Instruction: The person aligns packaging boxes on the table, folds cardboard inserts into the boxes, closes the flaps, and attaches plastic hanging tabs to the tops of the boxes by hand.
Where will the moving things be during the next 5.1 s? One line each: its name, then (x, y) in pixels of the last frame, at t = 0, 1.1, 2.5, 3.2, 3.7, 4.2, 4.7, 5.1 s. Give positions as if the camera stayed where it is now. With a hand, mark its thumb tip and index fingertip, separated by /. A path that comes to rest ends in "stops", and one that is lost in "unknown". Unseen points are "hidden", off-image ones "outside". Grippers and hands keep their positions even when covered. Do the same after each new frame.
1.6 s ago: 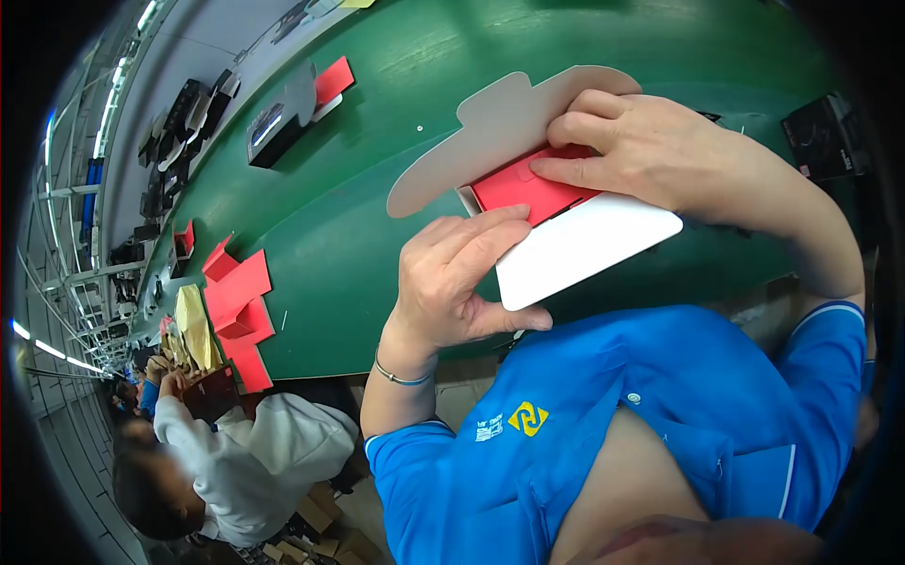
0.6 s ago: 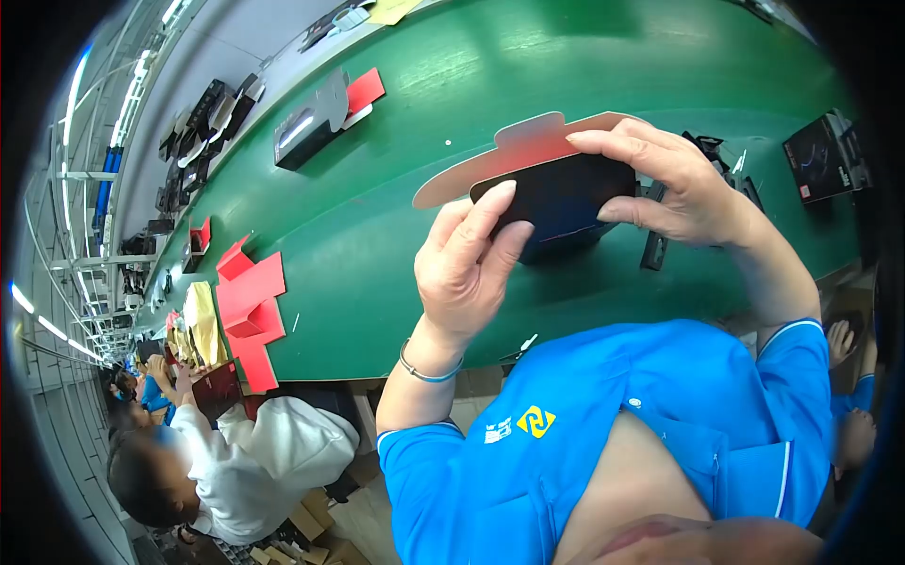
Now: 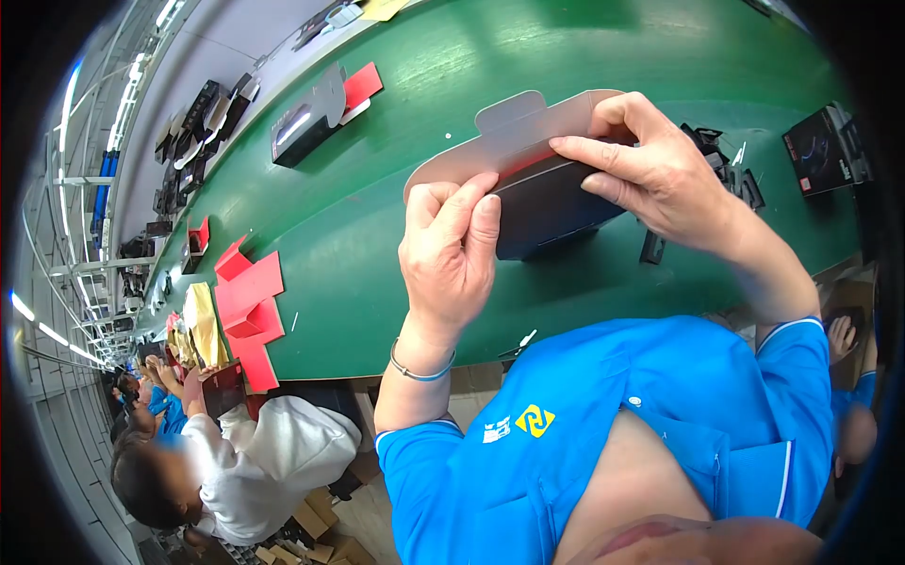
black mouse packaging box with red insert: (544, 194) (543, 202) (532, 215) stops
black plastic hanging tab: hidden hidden hidden (745, 178) (685, 303) (651, 302) (642, 303) (571, 259)
left hand: (504, 210)/(490, 180) (469, 204)/(481, 187) (404, 274)/(403, 236) (601, 364)/(604, 340) (652, 322)/(661, 310) (626, 331)/(626, 317) (616, 336)/(616, 330) (455, 207)/(427, 138)
right hand: (589, 195)/(567, 153) (589, 166)/(586, 145) (770, 186)/(765, 171) (762, 181)/(753, 175) (704, 295)/(694, 291) (683, 311)/(676, 301) (673, 324)/(677, 319) (632, 263)/(636, 263)

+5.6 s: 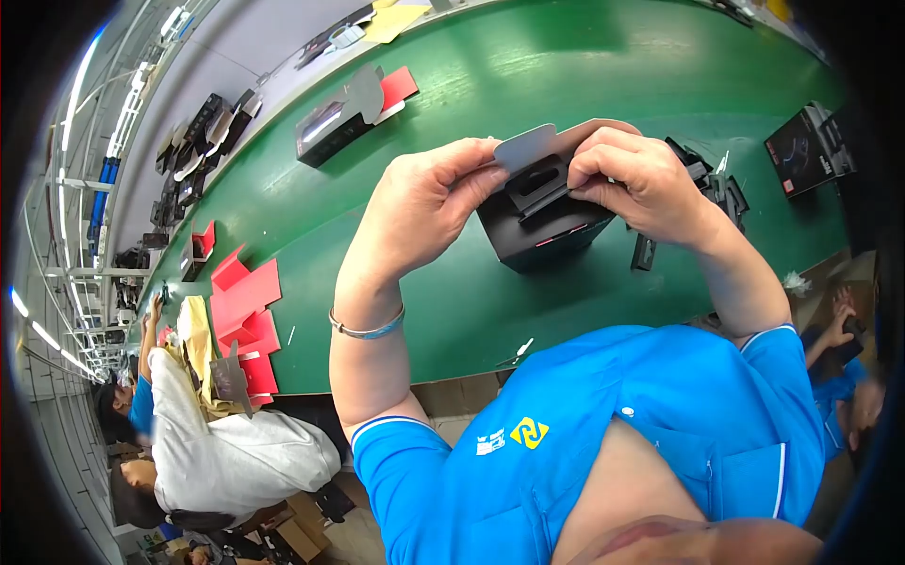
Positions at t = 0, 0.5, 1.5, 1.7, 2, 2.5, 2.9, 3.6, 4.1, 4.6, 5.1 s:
black plastic hanging tab: (540, 188) (539, 188) (536, 183) (536, 185) (531, 189) (534, 190) (528, 184) (530, 176) (525, 178) (527, 183) (523, 168)
right hand: (581, 187)/(583, 180) (581, 183)/(584, 180) (576, 178)/(574, 171) (577, 171)/(576, 167) (574, 185)/(573, 179) (574, 183)/(573, 178) (572, 181)/(571, 170) (573, 176)/(566, 154) (574, 162)/(577, 152) (572, 167)/(572, 162) (584, 172)/(583, 170)

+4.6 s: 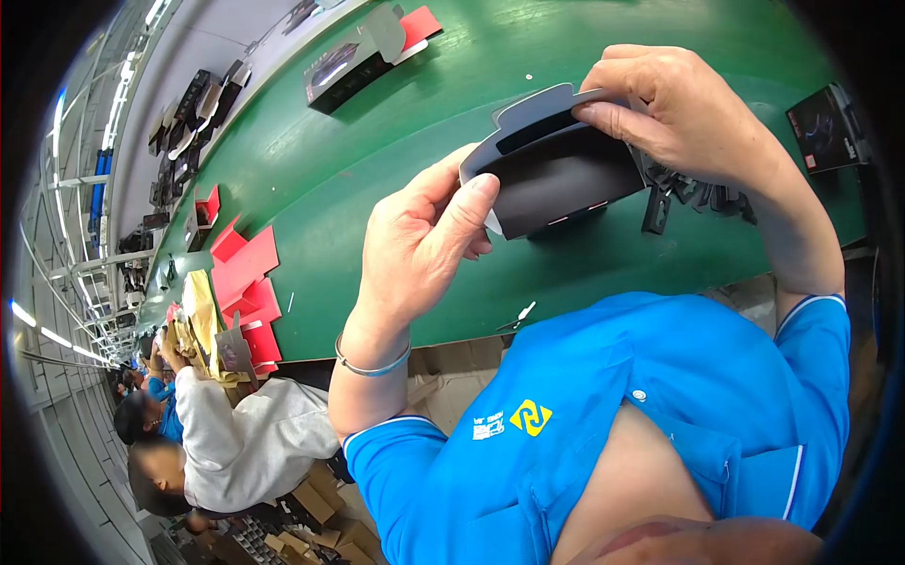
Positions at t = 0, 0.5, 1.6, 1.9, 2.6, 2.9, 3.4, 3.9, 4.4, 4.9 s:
black mouse packaging box with red insert: (560, 177) (555, 175) (557, 178) (559, 185) (563, 190) (564, 191) (567, 194) (561, 190) (568, 203) (565, 188)
black plastic hanging tab: (534, 130) (529, 112) (536, 117) (546, 128) (552, 132) (548, 133) (553, 136) (554, 144) (567, 177) (561, 159)
left hand: (487, 188)/(490, 162) (502, 212)/(485, 152) (514, 229)/(492, 156) (519, 234)/(494, 156) (525, 251)/(502, 160) unknown
right hand: (589, 112)/(589, 107) (603, 118)/(601, 117) (615, 137)/(600, 114) (634, 168)/(610, 131) (649, 225)/(625, 135) (636, 226)/(627, 131) (640, 235)/(633, 135) (634, 226)/(625, 175) (615, 236)/(614, 191) (595, 217)/(599, 197)

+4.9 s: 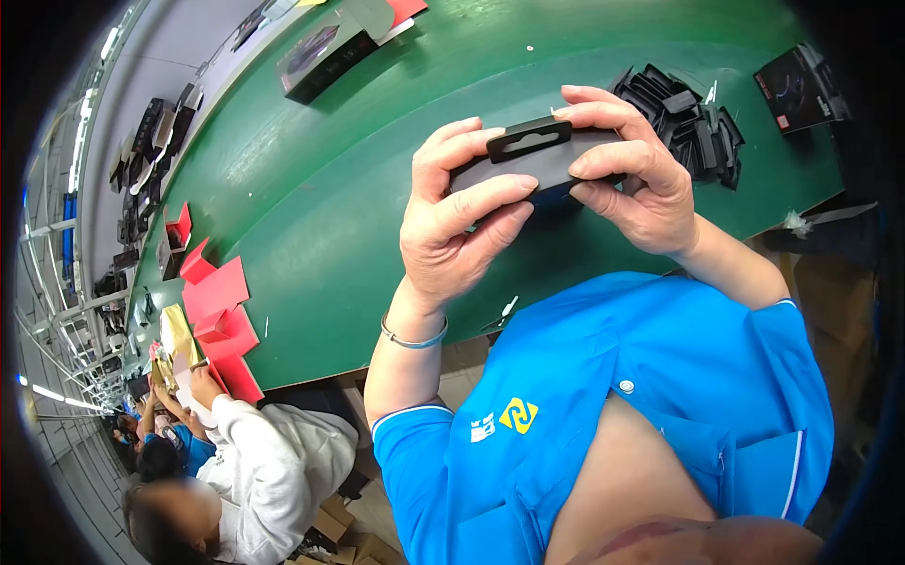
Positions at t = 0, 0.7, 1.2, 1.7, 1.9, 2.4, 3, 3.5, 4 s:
black mouse packaging box with red insert: (534, 172) (539, 169) (531, 176) (566, 108) (787, 63) (764, 93) stops
black plastic hanging tab: (529, 140) (533, 148) (526, 167) (630, 81) hidden hidden hidden hidden hidden
left hand: (530, 216)/(532, 184) (531, 213)/(539, 193) (530, 222)/(534, 200) (515, 238)/(480, 192) (538, 219)/(516, 174) (412, 67)/(376, 35) (394, 21)/(374, 14) (372, 33)/(360, 22) (374, 52)/(361, 37)
right hand: (572, 199)/(575, 176) (570, 204)/(567, 191) (575, 214)/(571, 188) (670, 160)/(703, 116) unknown

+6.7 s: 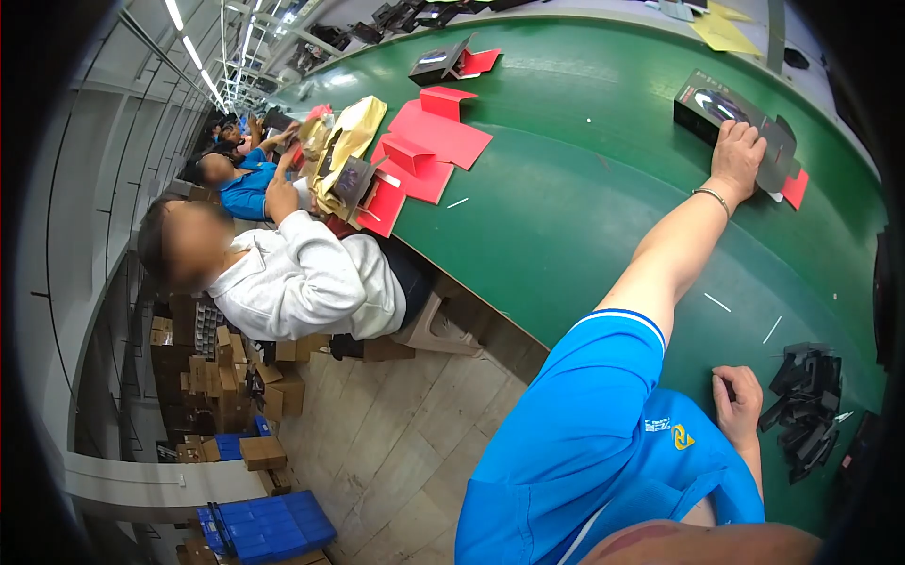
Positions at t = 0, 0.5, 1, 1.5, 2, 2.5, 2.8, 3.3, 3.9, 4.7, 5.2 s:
black mouse packaging box with red insert: (727, 124) (733, 128) (736, 128) (739, 129) (745, 125) (766, 324) (753, 342) (745, 386) (749, 399) (752, 348) (731, 375)

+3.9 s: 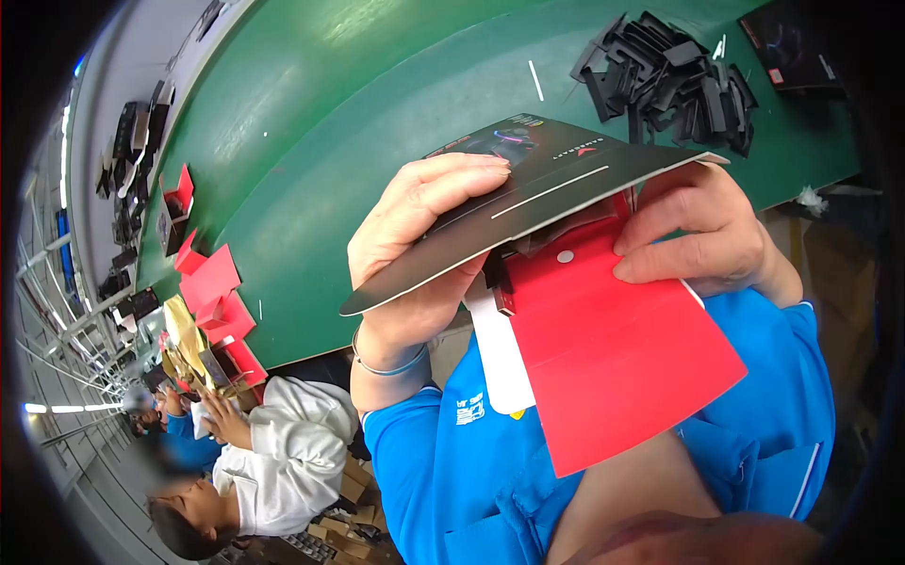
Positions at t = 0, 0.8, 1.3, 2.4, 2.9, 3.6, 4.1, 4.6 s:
black mouse packaging box with red insert: (530, 198) (438, 166) (464, 215) (490, 220) (490, 219) (489, 218) (464, 227) (485, 215)
left hand: (502, 240)/(504, 177) (352, 241)/(336, 185) (401, 433)/(327, 338) (445, 323)/(455, 289) (453, 308)/(458, 273) (442, 307)/(461, 295) (448, 355)/(432, 277) (492, 414)/(514, 273)
right hand: (632, 272)/(626, 271) (558, 134)/(534, 149) (617, 322)/(578, 230) (591, 315)/(578, 259) (591, 242)/(560, 239) (580, 258)/(573, 243) (579, 266)/(570, 241) (609, 291)/(587, 286)

